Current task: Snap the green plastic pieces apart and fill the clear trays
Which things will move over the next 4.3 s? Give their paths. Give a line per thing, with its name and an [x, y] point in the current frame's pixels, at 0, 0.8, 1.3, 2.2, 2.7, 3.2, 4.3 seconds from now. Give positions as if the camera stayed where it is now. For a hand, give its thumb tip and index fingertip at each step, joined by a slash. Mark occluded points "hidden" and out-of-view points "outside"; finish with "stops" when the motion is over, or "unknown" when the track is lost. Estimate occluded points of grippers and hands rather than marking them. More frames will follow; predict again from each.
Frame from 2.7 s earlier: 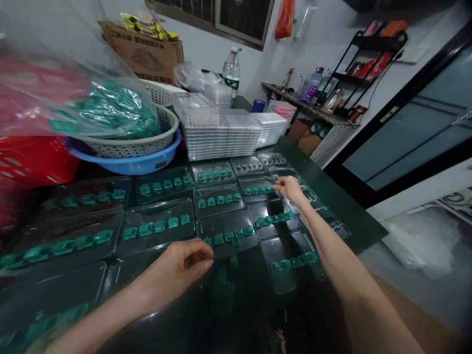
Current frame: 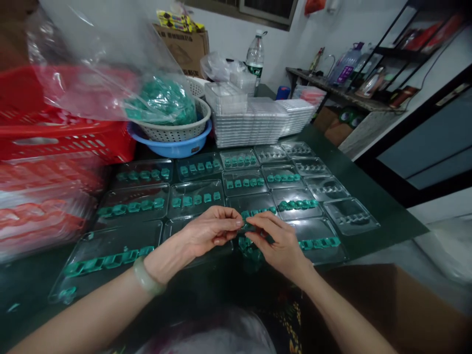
small green plastic piece: [246, 225] [277, 164] [262, 155] stops
small green plastic piece: hidden hidden hidden hidden [247, 237] [254, 213] [260, 214]
left hand: [246, 223]/[242, 227] [229, 219]/[225, 227] [218, 215]/[216, 224] [230, 242]/[238, 241] [246, 235]/[241, 238] [253, 210]/[251, 219] [257, 218]/[262, 213]
right hand: [251, 235]/[244, 222] [277, 168]/[274, 163] [260, 153]/[261, 151] [266, 155]/[265, 146] [269, 205]/[263, 195] [256, 222]/[252, 209] [261, 219]/[259, 212]

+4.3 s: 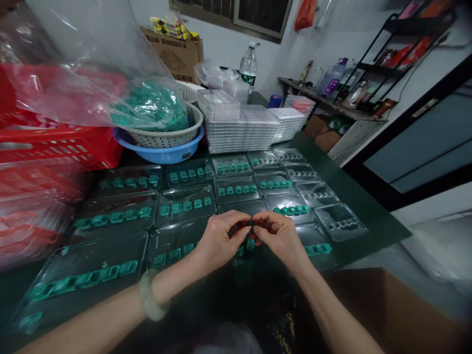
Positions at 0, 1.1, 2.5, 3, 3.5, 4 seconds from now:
small green plastic piece: [251, 224] [251, 203] [260, 161] stops
small green plastic piece: hidden hidden hidden [239, 252] [247, 237] [256, 221]
left hand: [249, 228]/[254, 223] [253, 205]/[257, 208] [226, 218]/[232, 218] [237, 252]/[246, 251] [251, 246]/[252, 247] [259, 210]/[250, 222]
right hand: [253, 229]/[251, 222] [255, 205]/[254, 202] [257, 161]/[259, 159] [262, 168]/[260, 159] [275, 235]/[270, 228] [258, 233]/[255, 223]

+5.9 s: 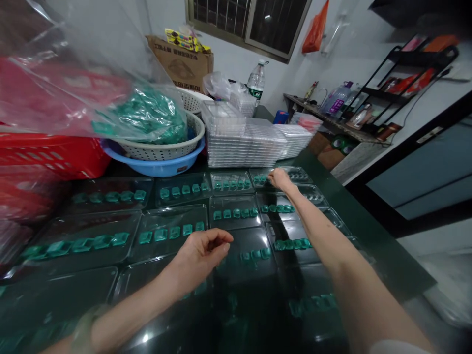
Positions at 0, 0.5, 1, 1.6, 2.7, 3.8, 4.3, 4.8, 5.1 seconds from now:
small green plastic piece: hidden hidden hidden [257, 294] [274, 178] stops
left hand: [233, 245]/[234, 243] [228, 246]/[232, 242] [234, 308]/[248, 307] [259, 285]/[257, 295] unknown
right hand: [266, 177]/[269, 175] [266, 182]/[267, 180] [274, 180]/[274, 173] [289, 272]/[284, 254] [272, 176]/[273, 175] [272, 174]/[275, 174] [272, 177]/[273, 174] [281, 180]/[279, 171] [286, 198]/[281, 188]

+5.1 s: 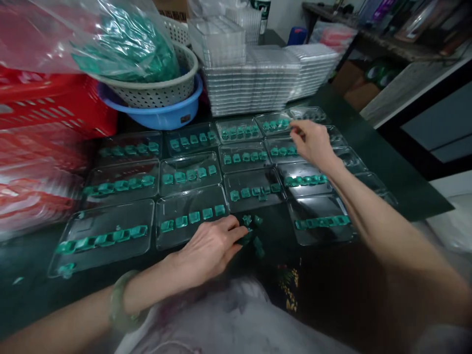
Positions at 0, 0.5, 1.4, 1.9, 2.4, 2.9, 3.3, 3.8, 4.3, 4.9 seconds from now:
small green plastic piece: [247, 236] [250, 236] [255, 199] [264, 191] [277, 171] [289, 119] [288, 120] [289, 120] [289, 122] [293, 121]
left hand: [241, 243]/[250, 237] [250, 241]/[249, 237] [252, 205]/[255, 198] [265, 191]/[263, 212] [266, 184]/[268, 194] [230, 181]/[231, 188] [230, 182]/[230, 189] [227, 185]/[229, 190] [226, 184]/[230, 188] [250, 224]/[262, 220]
right hand: [294, 135]/[290, 126] [278, 229]/[270, 216] [263, 205]/[260, 209] [272, 204]/[270, 184] [283, 173]/[281, 165] [290, 115]/[293, 119] [289, 117]/[293, 117] [287, 118]/[291, 119] [286, 118]/[289, 117] [299, 153]/[293, 146]

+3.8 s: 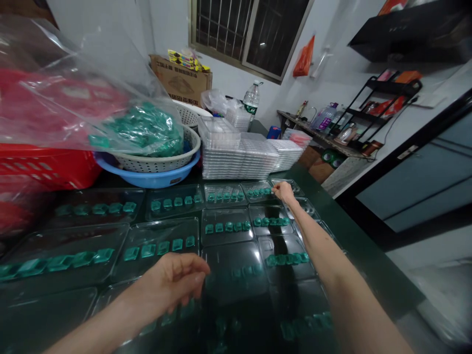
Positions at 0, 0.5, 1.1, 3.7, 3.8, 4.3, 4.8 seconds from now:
small green plastic piece: hidden hidden [235, 307] [280, 187] stops
small green plastic piece: hidden hidden hidden hidden outside [236, 344] [246, 329]
left hand: [210, 275]/[210, 278] [209, 275]/[211, 276] [230, 339]/[245, 329] [213, 351]/[226, 337] outside/[235, 353] outside [240, 341]/[244, 333]
right hand: [272, 188]/[274, 188] [270, 188]/[273, 187] [284, 233]/[278, 224] unknown

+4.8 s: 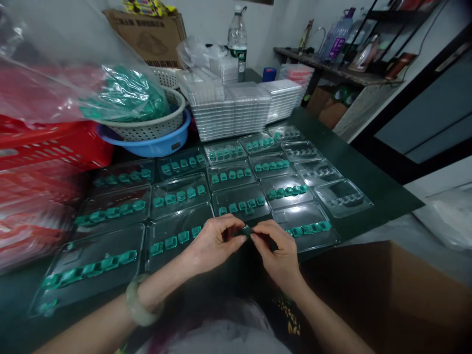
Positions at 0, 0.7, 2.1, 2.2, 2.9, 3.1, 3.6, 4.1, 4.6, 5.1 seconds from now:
small green plastic piece: [247, 231] [248, 247] [258, 206] [260, 199] [282, 146] [286, 122] [279, 127] [280, 129] [276, 125] [276, 125]
small green plastic piece: hidden hidden hidden hidden hidden [241, 187] [231, 179] [235, 182] [242, 167] [249, 150]
left hand: [243, 237]/[246, 234] [245, 244]/[226, 254] [257, 205]/[246, 212] [257, 199]/[253, 208] [255, 188]/[257, 189] [247, 192]/[249, 184] [239, 175]/[240, 177] [239, 177]/[240, 178] [237, 163]/[239, 169] [248, 149]/[253, 153]
right hand: [257, 237]/[253, 236] [286, 198]/[285, 199] [261, 208]/[264, 212] [262, 206]/[263, 211] [279, 161]/[278, 160] [285, 128]/[286, 129] [280, 128]/[282, 129] [279, 129]/[281, 131] [278, 122]/[279, 125] [255, 146]/[253, 146]

